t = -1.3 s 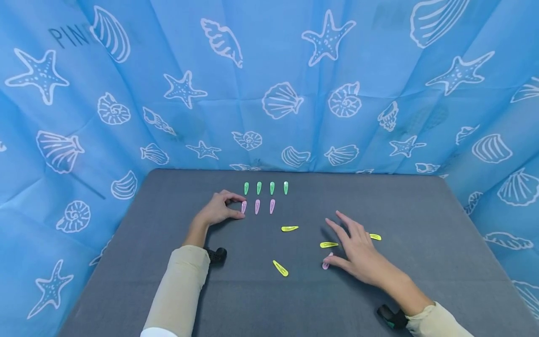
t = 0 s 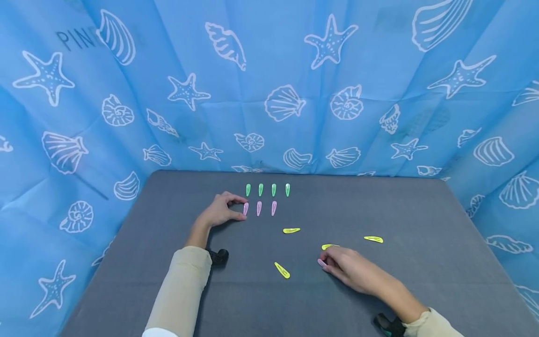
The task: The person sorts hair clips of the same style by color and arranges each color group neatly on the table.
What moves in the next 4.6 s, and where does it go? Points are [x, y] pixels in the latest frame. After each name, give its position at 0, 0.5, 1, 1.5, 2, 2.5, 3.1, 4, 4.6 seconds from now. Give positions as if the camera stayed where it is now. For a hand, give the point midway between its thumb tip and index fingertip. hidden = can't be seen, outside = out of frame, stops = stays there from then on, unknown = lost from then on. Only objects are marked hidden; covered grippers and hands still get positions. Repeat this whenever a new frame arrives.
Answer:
pink hair clip: [323, 264] [321, 256] [315, 248] [305, 223] [289, 208] stops
left hand: [252, 210] [252, 210] [252, 210] [252, 210] [252, 210] [252, 210] [251, 205] [266, 224] [286, 253]
right hand: [326, 264] [322, 259] [317, 250] [308, 217] [294, 202] [293, 203] [296, 200] [290, 223] [294, 230]

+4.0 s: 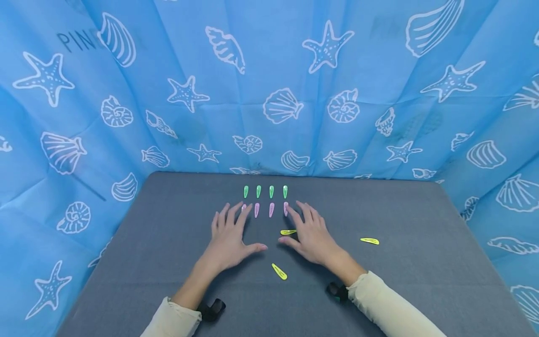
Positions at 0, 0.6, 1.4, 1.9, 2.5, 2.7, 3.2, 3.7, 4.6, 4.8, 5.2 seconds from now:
yellow hair clip: [280, 271] [280, 271] [283, 273] [277, 262] [242, 234] stops
yellow hair clip: [288, 232] [288, 232] [288, 232] [288, 231] [288, 231] [288, 231] [287, 233] [283, 231] [252, 235] stops
left hand: [264, 225] [284, 254] [289, 273] [282, 261] [249, 231] [247, 230] [249, 236] stops
right hand: [288, 224] [292, 231] [293, 234] [293, 233] [293, 233] [293, 233] [294, 234] [286, 232] [258, 230] [259, 230] [258, 225]

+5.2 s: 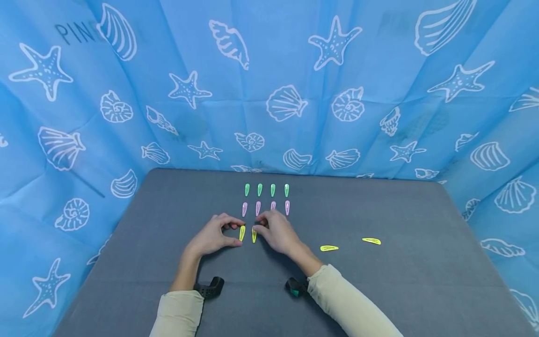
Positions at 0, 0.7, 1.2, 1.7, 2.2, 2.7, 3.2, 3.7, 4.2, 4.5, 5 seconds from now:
yellow hair clip: [328, 248] [328, 248] [328, 248] [328, 248] [326, 249] [321, 246] [299, 240] [277, 234] [272, 234] stops
right hand: [259, 224] [276, 226] [307, 231] [327, 241] [330, 252] [325, 246] [302, 238] [281, 230] [275, 231] [275, 229] [280, 218]

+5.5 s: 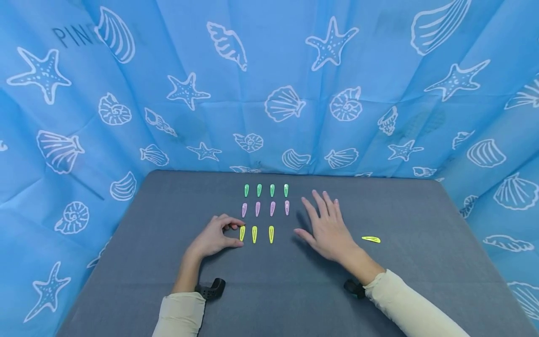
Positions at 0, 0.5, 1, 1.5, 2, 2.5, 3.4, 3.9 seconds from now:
yellow hair clip: [371, 239] [371, 239] [371, 239] [372, 239] [372, 237] [363, 230] [309, 232] [288, 234]
right hand: [305, 215] [334, 221] [361, 225] [375, 236] [376, 239] [367, 231] [312, 228] [293, 231]

